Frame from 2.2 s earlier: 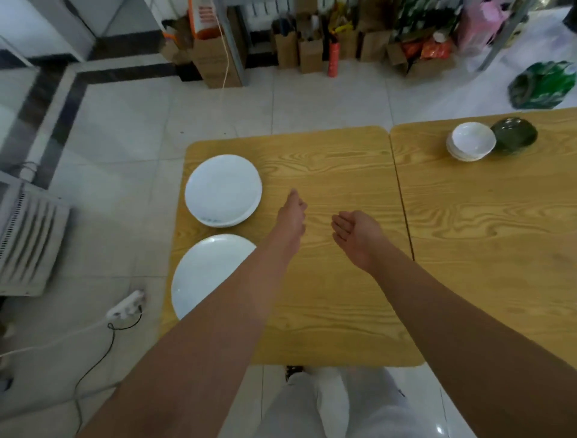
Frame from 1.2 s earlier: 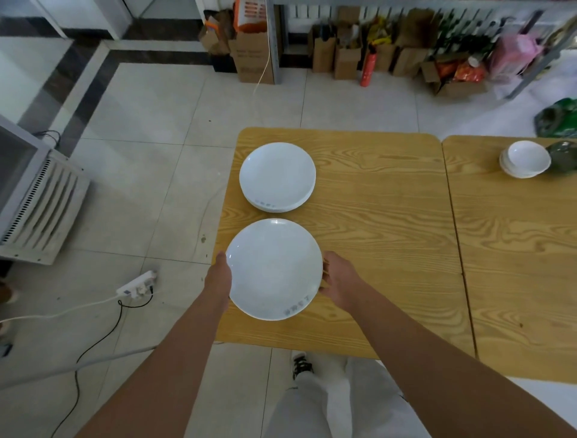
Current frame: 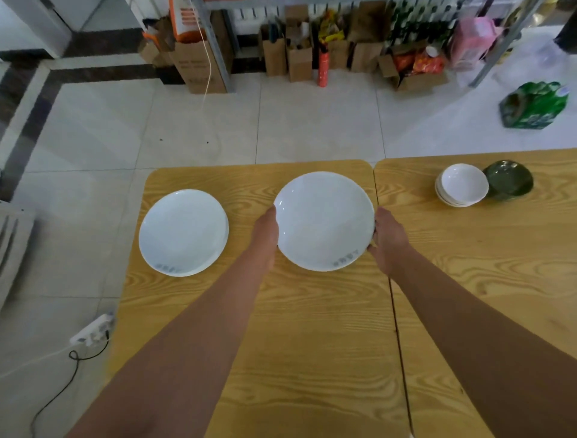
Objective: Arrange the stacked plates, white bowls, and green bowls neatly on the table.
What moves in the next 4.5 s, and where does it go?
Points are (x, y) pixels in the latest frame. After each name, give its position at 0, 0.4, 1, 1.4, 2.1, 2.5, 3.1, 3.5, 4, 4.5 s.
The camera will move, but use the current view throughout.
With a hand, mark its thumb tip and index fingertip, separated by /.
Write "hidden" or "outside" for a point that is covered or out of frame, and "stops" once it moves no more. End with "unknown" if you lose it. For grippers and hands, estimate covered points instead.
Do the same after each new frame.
stack of large white plates: (324, 221) (325, 204) stops
stack of smaller white plates: (184, 232) (184, 232) (184, 232) (183, 233) (200, 205) (200, 205) (208, 204) (209, 204) (207, 203) (212, 197)
left hand: (278, 207)/(288, 213) (281, 185)/(291, 193) (184, 191)/(192, 197) (134, 230)/(144, 234) (160, 204)/(175, 205) (151, 203)/(158, 207) (170, 191)/(188, 200) (176, 163)/(190, 179) (164, 186)/(182, 192) (167, 178)/(187, 185)
right hand: (371, 212)/(360, 215) (372, 197)/(365, 198) (263, 210)/(255, 217) (213, 238)/(206, 242) (239, 208)/(229, 207) (244, 189)/(248, 191) (245, 195)/(242, 196) (236, 214)/(242, 211) (245, 186)/(239, 191) (243, 203)/(237, 205)

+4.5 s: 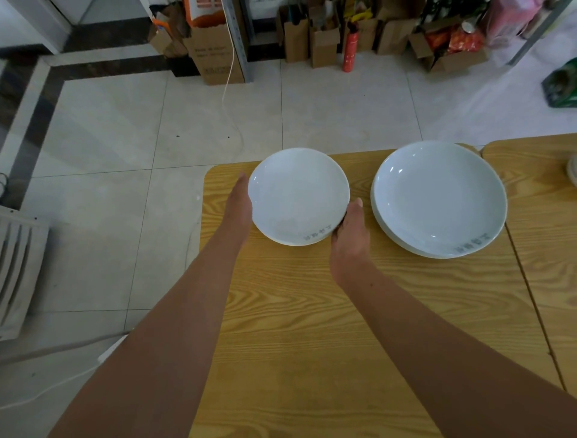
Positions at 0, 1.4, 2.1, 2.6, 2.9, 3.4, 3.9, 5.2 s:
stack of large white plates: (439, 199) (439, 200) (428, 190) (428, 185) stops
stack of white bowls: (572, 169) (572, 169) (572, 169) (572, 169) (572, 169) (572, 169) (572, 169) (542, 170)
left hand: (244, 175)/(260, 182) (402, 204)/(398, 202) (385, 176)/(371, 182) (381, 182)/(376, 185) (387, 189)/(386, 185) (391, 189)/(390, 186) (441, 181)/(405, 175) (565, 156)/(551, 164)
right hand: (349, 201)/(331, 203) (541, 174)/(499, 188) (517, 189)/(476, 188) (524, 190)/(483, 194) (524, 185)/(486, 181) (517, 187)/(490, 181) outside/(569, 191) outside/(575, 174)

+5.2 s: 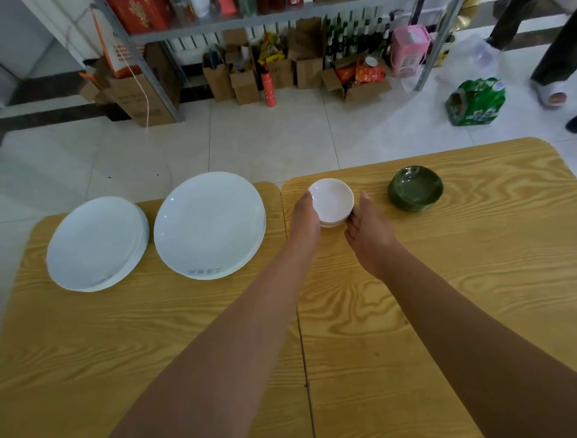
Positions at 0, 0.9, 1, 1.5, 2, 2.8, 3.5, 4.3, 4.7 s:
stack of green bowls: (416, 188) (416, 188) (416, 188) (416, 188) (416, 188) (416, 189) (391, 193) stops
left hand: (311, 193)/(320, 198) (318, 158)/(317, 177) (317, 158)/(317, 178) (299, 183)/(308, 196) (325, 149)/(323, 154) (383, 170)/(382, 186) (365, 171)/(359, 187) (374, 158)/(368, 181) (366, 164)/(357, 181)
right hand: (358, 198)/(344, 205) (362, 168)/(350, 186) (359, 167)/(342, 190) (362, 178)/(340, 195) (411, 145)/(387, 167) (459, 157)/(434, 187) (429, 166)/(406, 194) (439, 165)/(406, 195) (441, 164)/(418, 192)

